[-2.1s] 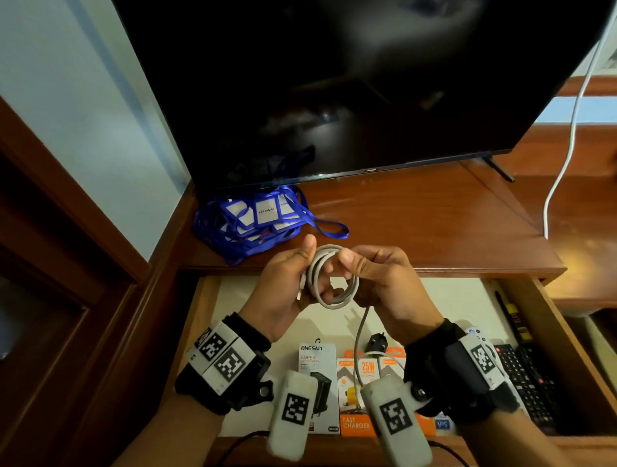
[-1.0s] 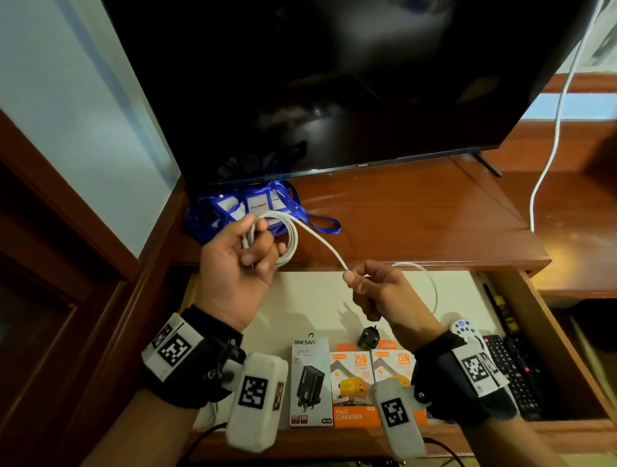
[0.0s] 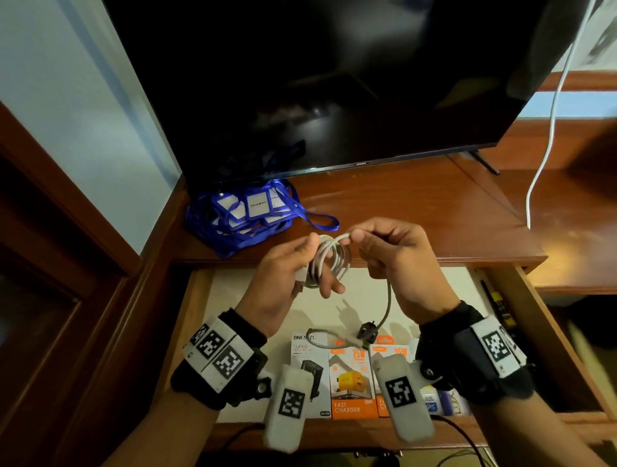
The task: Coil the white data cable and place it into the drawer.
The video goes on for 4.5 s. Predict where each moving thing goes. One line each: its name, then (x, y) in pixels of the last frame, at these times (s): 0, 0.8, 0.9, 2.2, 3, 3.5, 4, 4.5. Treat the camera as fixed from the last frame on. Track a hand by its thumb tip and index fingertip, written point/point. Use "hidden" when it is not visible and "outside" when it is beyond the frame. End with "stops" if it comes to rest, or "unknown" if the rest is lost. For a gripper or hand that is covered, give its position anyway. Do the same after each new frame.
white data cable: (329, 258) (274, 222) (273, 216) (325, 268) (316, 282) (323, 276) (332, 273) (328, 276)
left hand: (314, 235)/(337, 259) (257, 199)/(266, 211) (258, 196)/(270, 213) (326, 246)/(328, 233) (312, 276)/(321, 255) (318, 272)/(317, 248) (326, 266)/(320, 246) (321, 269)/(316, 251)
right hand: (356, 232)/(348, 242) (349, 255)/(355, 262) (347, 257)/(355, 263) (327, 253)/(337, 278) (343, 264)/(340, 258) (340, 260)/(325, 265) (340, 276)/(333, 273) (335, 271)/(330, 276)

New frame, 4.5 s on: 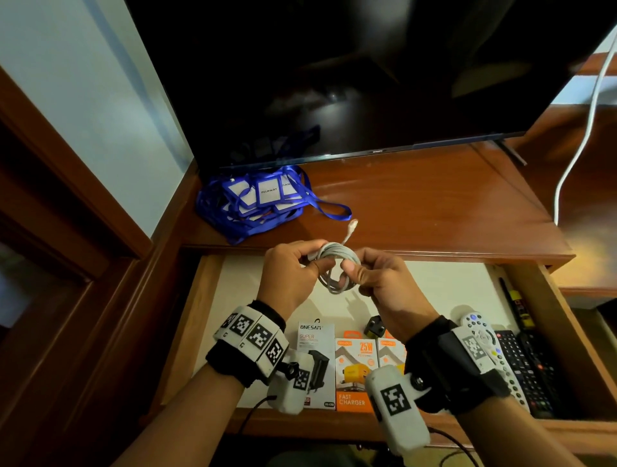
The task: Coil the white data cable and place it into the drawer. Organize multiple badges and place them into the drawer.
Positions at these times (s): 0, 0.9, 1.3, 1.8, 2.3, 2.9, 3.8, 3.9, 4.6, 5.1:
white data cable: (336, 267) (324, 257) (330, 260) (337, 275) (331, 285) (320, 287) (256, 303) (252, 302) (227, 337) (226, 347)
left hand: (330, 260)/(325, 240) (317, 253)/(313, 235) (325, 254)/(325, 244) (326, 267)/(326, 264) (325, 281)/(326, 273) (317, 281)/(322, 279) (258, 291)/(262, 294) (254, 294)/(257, 291) (220, 315)/(214, 320) (219, 317)/(217, 322)
right hand: (344, 262)/(339, 267) (357, 269)/(360, 278) (347, 271)/(348, 277) (345, 281)/(343, 293) (340, 291)/(333, 302) (332, 295)/(327, 307) (265, 307)/(268, 324) (262, 305)/(266, 321) (283, 231)/(281, 238) (262, 214)/(267, 193)

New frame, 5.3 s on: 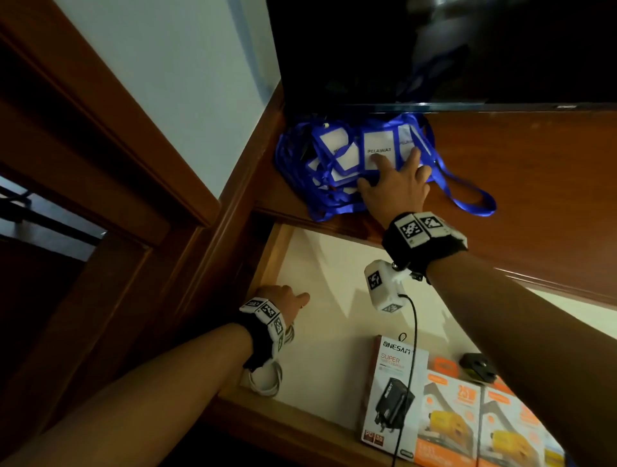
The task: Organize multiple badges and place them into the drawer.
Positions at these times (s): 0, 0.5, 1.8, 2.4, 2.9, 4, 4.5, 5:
white data cable: (288, 335) (286, 339) (283, 366) stops
blue badge with lanyard: (379, 150) (392, 150) outside outside outside (605, 380) outside outside
left hand: (287, 309)/(293, 300) (283, 325)/(285, 304) unknown
right hand: (360, 179)/(375, 158) (383, 176)/(402, 149) outside unknown

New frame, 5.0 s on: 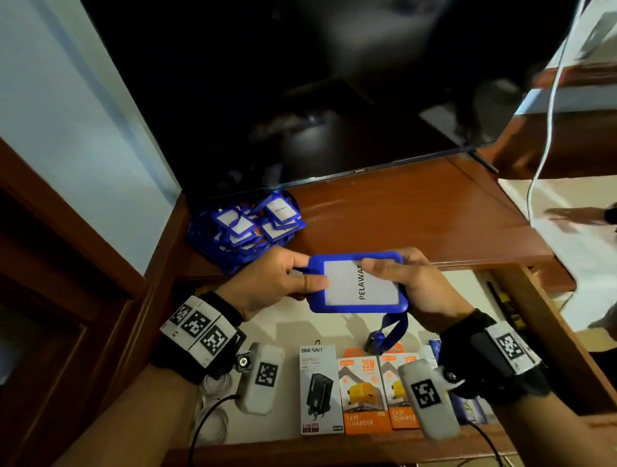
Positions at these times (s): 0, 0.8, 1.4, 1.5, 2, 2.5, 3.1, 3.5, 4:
blue badge with lanyard: (358, 283) (306, 234) (360, 344) (366, 326) (321, 262) (343, 370) (366, 278) (329, 299) (268, 386)
left hand: (327, 281)/(333, 274) (288, 235)/(278, 243) (322, 321)/(332, 314) (331, 308)/(341, 294) (297, 258)/(291, 257) (312, 344)/(317, 337) (326, 281)/(331, 267) (296, 308)/(303, 296) (273, 367)/(263, 368)
right hand: (365, 265)/(354, 277) (327, 290)/(332, 314) (357, 315)/(370, 332) (359, 330)/(358, 336) (323, 312)/(334, 340) (335, 319)/(344, 337) (340, 288)/(339, 300) (320, 309)/(314, 330) (300, 244)/(302, 254)

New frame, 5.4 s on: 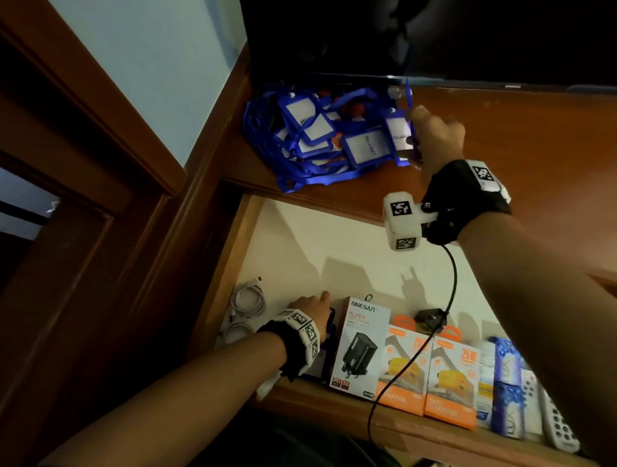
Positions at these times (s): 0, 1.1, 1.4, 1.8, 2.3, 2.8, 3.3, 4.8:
blue badge with lanyard: (329, 327) (318, 360) stops
blue badge with lanyard: (411, 117) (606, 44) outside (497, 245) (493, 337) (442, 321) (460, 351) (468, 366)
left hand: (324, 336)/(322, 303) (327, 189)/(314, 151) (344, 165)/(340, 154) (488, 214)/(483, 213) (498, 317)/(519, 292) (414, 273)/(459, 238) (454, 303)/(520, 256) (421, 345)/(456, 316)
right hand: (407, 110)/(419, 124) outside/(578, 43) outside (473, 262)/(508, 239) (552, 249)/(492, 258) outside/(615, 148) (578, 213)/(548, 213) (460, 342)/(452, 344)

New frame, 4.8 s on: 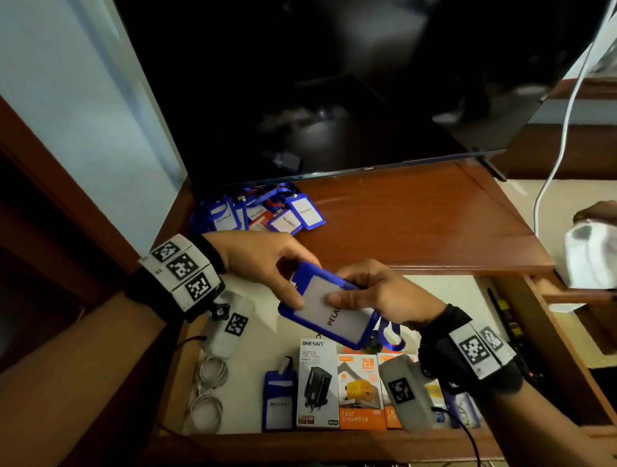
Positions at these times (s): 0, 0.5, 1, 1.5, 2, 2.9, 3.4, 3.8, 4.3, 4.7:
blue badge with lanyard: (330, 306) (325, 300) (290, 227) (340, 329) (335, 267) (336, 341) (337, 279) (258, 324) (244, 395) (247, 408)
left hand: (304, 304)/(325, 286) (303, 279)/(303, 286) (265, 236)/(268, 252) (309, 312)/(308, 320) (300, 275)/(308, 280) (302, 318)/(314, 315) (304, 283)/(312, 268) (234, 316)/(239, 317) (251, 359)/(250, 362) (251, 372)/(251, 372)
right hand: (326, 297)/(322, 299) (330, 262)/(330, 292) (317, 272)/(320, 290) (321, 277)/(334, 283) (323, 301)/(327, 317) (322, 312)/(333, 322) (323, 303)/(322, 312) (315, 271)/(316, 282) (311, 223)/(319, 209) (312, 241)/(320, 230)

